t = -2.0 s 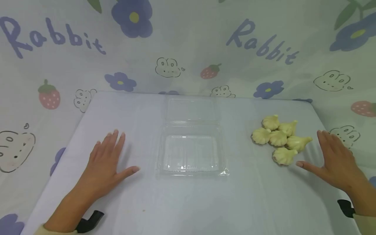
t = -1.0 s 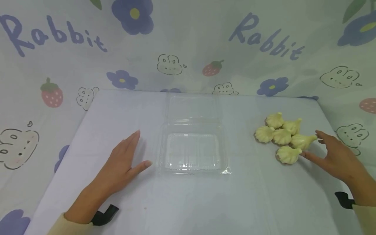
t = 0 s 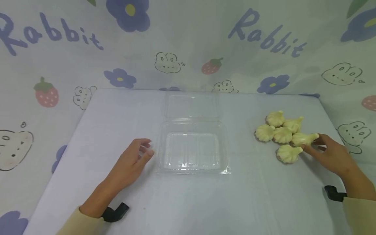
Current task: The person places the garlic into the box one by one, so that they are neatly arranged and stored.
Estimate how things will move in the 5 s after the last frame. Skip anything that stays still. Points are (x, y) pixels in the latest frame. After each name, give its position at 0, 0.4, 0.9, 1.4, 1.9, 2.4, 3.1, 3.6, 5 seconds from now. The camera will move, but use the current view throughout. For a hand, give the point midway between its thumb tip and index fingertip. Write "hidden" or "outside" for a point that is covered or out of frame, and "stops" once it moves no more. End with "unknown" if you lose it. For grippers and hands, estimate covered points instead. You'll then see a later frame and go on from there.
pale garlic bulb: (303, 140) (303, 140) (303, 140) (303, 140) (303, 140) (302, 140) (302, 141) (302, 141) (308, 134)
left hand: (147, 148) (151, 152) (152, 157) stops

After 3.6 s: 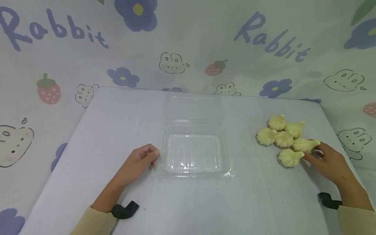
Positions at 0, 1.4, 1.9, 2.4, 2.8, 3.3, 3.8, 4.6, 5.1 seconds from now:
pale garlic bulb: (304, 146) (310, 139) (298, 134) (277, 131) (252, 133) (223, 137) (199, 137) (183, 138) (176, 139)
right hand: (308, 149) (311, 142) (299, 139) (278, 135) (251, 137) (222, 140) (199, 140) (182, 140) (175, 142)

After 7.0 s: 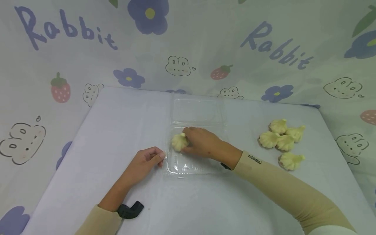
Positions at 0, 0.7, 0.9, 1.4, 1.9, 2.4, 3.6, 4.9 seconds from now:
right hand: (179, 144) (181, 143) (181, 142) (185, 139) (194, 140) (200, 144) (227, 149) (274, 160)

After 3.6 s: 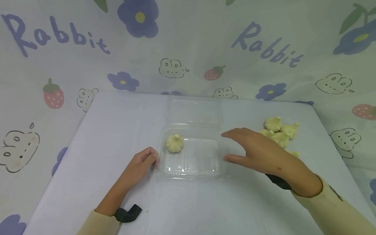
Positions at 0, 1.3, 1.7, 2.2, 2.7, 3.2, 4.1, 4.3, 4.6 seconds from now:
right hand: (221, 148) (268, 158) (279, 155) (290, 155) (288, 158) stops

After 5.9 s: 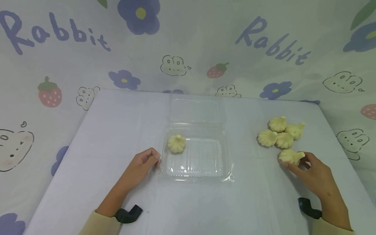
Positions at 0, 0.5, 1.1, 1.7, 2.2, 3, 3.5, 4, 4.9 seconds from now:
pale garlic bulb: (290, 157) (286, 158) (265, 160) (252, 161) (235, 162) (208, 163) (186, 163) (176, 162) (175, 163)
right hand: (293, 160) (287, 160) (263, 164) (250, 165) (235, 165) (207, 165) (185, 166) (175, 164) (173, 166)

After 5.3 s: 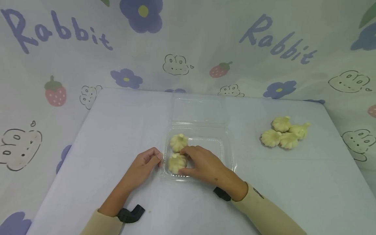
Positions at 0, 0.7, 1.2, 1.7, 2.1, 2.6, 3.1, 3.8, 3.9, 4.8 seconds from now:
right hand: (176, 166) (177, 165) (177, 166) (178, 164) (179, 163) (180, 163) (178, 164) (189, 163) (193, 162) (225, 152)

